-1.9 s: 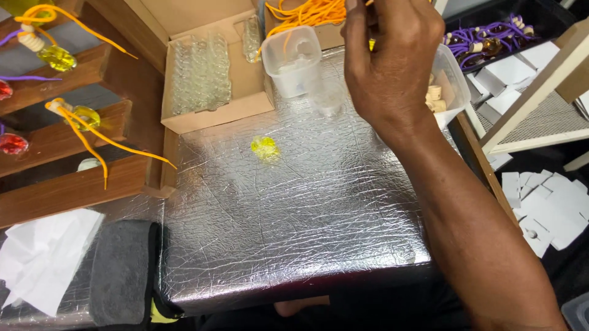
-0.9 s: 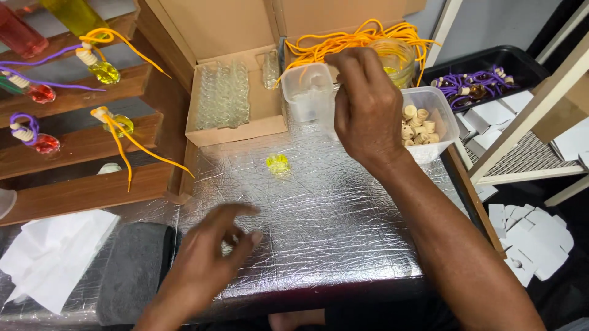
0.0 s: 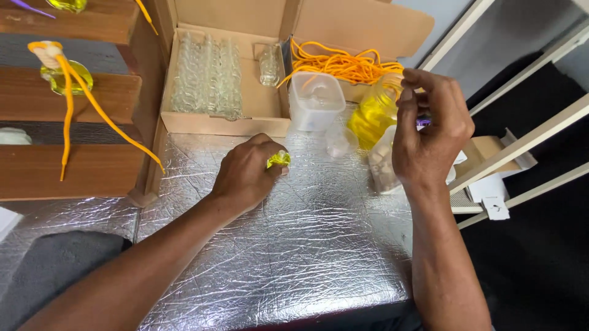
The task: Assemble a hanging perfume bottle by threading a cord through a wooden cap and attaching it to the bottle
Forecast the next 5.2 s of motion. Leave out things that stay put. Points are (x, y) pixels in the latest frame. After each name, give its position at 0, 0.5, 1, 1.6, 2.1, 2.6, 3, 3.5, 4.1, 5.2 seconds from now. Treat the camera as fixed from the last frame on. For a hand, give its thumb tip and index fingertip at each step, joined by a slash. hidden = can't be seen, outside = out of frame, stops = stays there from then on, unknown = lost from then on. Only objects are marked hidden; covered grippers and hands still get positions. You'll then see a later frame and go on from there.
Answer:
small wooden cap: hidden hidden hidden hidden hidden (400, 164) (341, 204) (329, 203) (321, 214) (379, 177)
left hand: (279, 169)/(287, 156) (275, 162)/(283, 147) (278, 166)/(281, 143) (291, 165)/(281, 139) (319, 190)/(303, 194) (334, 217)/(341, 189) (333, 214)/(346, 192) (310, 204)/(335, 190) (313, 188)/(316, 174) (313, 198)/(323, 186)
right hand: (414, 88)/(406, 75) (356, 92)/(351, 82) (336, 97)/(330, 92) (416, 151)/(412, 154) (405, 160)/(401, 157) (408, 162)/(396, 170) (347, 200)/(335, 200) (335, 196)/(321, 207) (317, 220)/(312, 210) (374, 185)/(372, 168)

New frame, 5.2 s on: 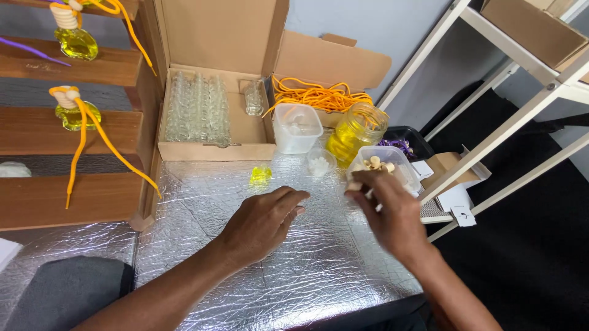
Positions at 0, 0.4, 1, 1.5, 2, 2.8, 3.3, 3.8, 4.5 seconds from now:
small wooden cap: hidden hidden hidden (379, 162) (314, 211) (313, 229) (303, 219) (298, 202) (299, 203)
orange cord: hidden hidden hidden hidden hidden hidden hidden (475, 128) (324, 288)
left hand: (299, 209)/(307, 198) (302, 210)/(309, 199) (303, 214)/(310, 198) (301, 213)/(309, 204) (312, 216)/(319, 198) (311, 229)/(322, 216) (306, 227)/(307, 215) (302, 211)/(309, 195) (304, 213)/(302, 201)
right hand: (351, 194)/(348, 179) (390, 169)/(391, 161) (354, 182)/(352, 174) (380, 161)/(384, 157) (314, 211)/(320, 190) (277, 106)/(268, 109) unknown

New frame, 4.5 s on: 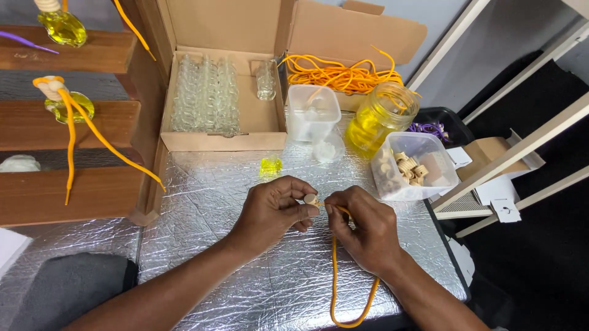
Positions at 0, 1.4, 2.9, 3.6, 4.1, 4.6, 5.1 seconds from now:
orange cord: (335, 299) (339, 302) (344, 303) (346, 306) (345, 311) stops
right hand: (331, 207)/(328, 203) (322, 203)/(317, 200) (320, 203)/(316, 200) (323, 201)/(322, 203) stops

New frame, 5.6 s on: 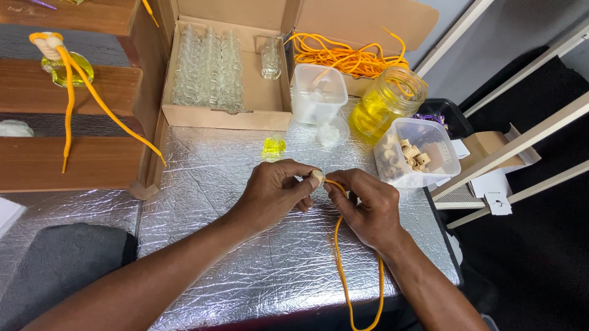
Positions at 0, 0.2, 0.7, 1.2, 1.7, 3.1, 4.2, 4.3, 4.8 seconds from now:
left hand: (315, 183)/(320, 176) (315, 183)/(320, 176) (318, 186)/(322, 178) (318, 188)/(323, 182) (323, 194)/(326, 180) stops
right hand: (328, 185)/(328, 181) (328, 183)/(324, 181) (329, 183)/(326, 187) (329, 187)/(327, 195) (331, 186)/(328, 189) (333, 187)/(335, 194) stops

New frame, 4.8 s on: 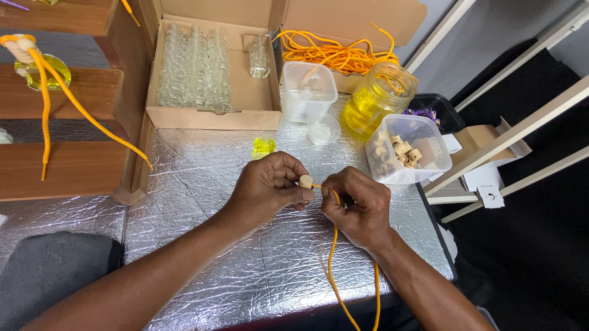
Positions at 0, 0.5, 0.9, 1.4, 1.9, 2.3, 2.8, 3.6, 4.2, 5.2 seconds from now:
small wooden cap: (306, 181) (313, 186) (313, 180) (314, 179) (312, 177) (312, 178) (312, 181) (306, 182) (311, 186) (328, 162)
orange cord: (338, 296) (339, 296) (342, 294) (343, 293) (342, 293) (342, 294) (341, 294) (339, 292) (331, 270) (335, 240)
left hand: (313, 193)/(305, 177) (317, 197)/(310, 180) (313, 190)/(311, 175) (313, 191)/(312, 173) (311, 186)/(311, 172) (311, 186)/(312, 173) (309, 187)/(310, 172) (299, 182)/(302, 180) (304, 181)/(301, 185) (287, 150)/(287, 154)
right hand: (321, 185)/(322, 193) (322, 184)/(322, 192) (322, 179)/(319, 185) (322, 179)/(317, 184) (321, 179)/(319, 186) (320, 180)/(320, 186) (314, 184)/(311, 181) (312, 186)/(305, 177) (306, 196)/(304, 183) (326, 165)/(323, 154)

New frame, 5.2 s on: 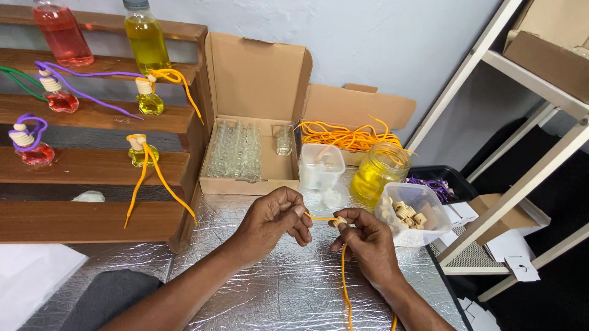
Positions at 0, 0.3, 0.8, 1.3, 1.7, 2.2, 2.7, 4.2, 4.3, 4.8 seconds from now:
small wooden cap: (341, 222) (340, 220) (340, 215) (325, 231) (309, 215) (299, 205) (295, 200) (313, 220) (314, 224) (313, 233)
orange cord: (347, 294) (350, 287) (322, 229) (334, 265) (321, 217) (311, 206) (305, 200) (297, 220) (297, 233) (316, 231)
left hand: (303, 210)/(303, 213) (291, 199)/(291, 202) (284, 245)/(286, 250) (326, 237)/(318, 220) (311, 223)/(312, 210) (303, 213)/(300, 197) (299, 207)/(295, 191) (301, 212)/(304, 205) (308, 221)/(308, 211) (315, 240)/(319, 220)
right hand: (339, 225)/(336, 216) (339, 221)/(337, 214) (339, 217)/(335, 210) (330, 237)/(320, 223) (340, 227)/(336, 208) (347, 221)/(343, 224) (306, 261)/(307, 265) (317, 252)/(305, 251) (317, 249)/(306, 247) (322, 238)/(315, 246)

